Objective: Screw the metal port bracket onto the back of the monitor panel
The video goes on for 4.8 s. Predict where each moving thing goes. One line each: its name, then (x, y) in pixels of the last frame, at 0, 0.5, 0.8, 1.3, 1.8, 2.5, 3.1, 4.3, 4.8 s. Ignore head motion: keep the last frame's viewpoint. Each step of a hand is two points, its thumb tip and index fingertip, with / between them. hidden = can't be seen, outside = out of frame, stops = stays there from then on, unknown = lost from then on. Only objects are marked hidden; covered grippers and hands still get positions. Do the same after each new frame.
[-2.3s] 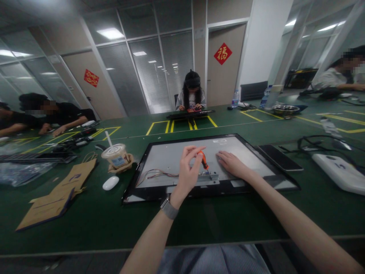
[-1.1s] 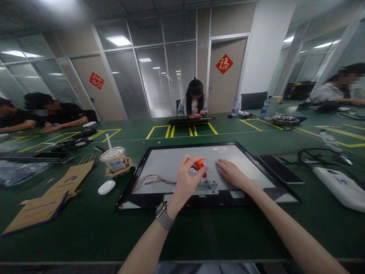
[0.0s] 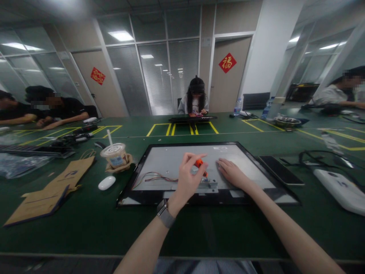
orange and black screwdriver: (204, 171) (205, 169) (204, 171) (201, 167) (190, 166) stops
left hand: (204, 163)/(206, 156) (204, 165)/(208, 153) (206, 165)/(206, 155) (200, 160)/(196, 146) (197, 158)/(193, 152) (198, 159)/(194, 153) (197, 159)/(192, 152) (191, 153)/(194, 153) (192, 155)/(195, 149)

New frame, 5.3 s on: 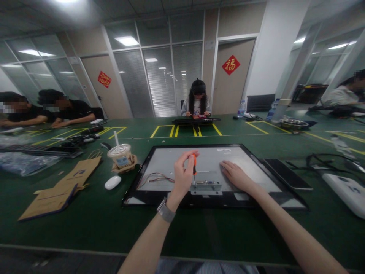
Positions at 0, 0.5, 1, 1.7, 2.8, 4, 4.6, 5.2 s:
left hand: (192, 156)/(199, 153) (191, 156)/(197, 150) (192, 156)/(198, 152) (199, 158)/(200, 156) (196, 158)/(200, 154) (197, 161)/(201, 154) (200, 161)/(201, 153) (201, 162)/(203, 154)

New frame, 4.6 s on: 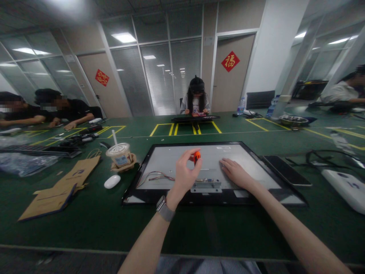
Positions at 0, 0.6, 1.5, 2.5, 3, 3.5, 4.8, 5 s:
orange and black screwdriver: (196, 166) (197, 166) (198, 164) (208, 170) stops
left hand: (199, 159)/(201, 151) (200, 160)/(202, 152) (200, 157)/(196, 149) (210, 164)/(207, 157) (209, 165)/(212, 161) (203, 162)/(211, 153) (204, 160)/(210, 153) (207, 162)/(210, 155)

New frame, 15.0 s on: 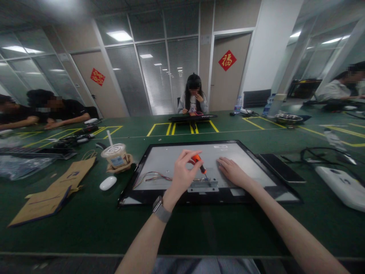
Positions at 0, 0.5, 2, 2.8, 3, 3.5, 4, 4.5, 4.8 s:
orange and black screwdriver: (202, 168) (203, 169) (203, 168) (203, 168) (202, 169) (201, 168) (201, 169) (193, 163) (190, 163)
left hand: (201, 161)/(202, 153) (204, 163)/(204, 154) (200, 162)/(204, 151) (200, 163)/(205, 152) (202, 163)/(204, 153) (201, 164)/(201, 152) (205, 163)/(200, 156) (194, 155)/(191, 147) (194, 156)/(192, 147)

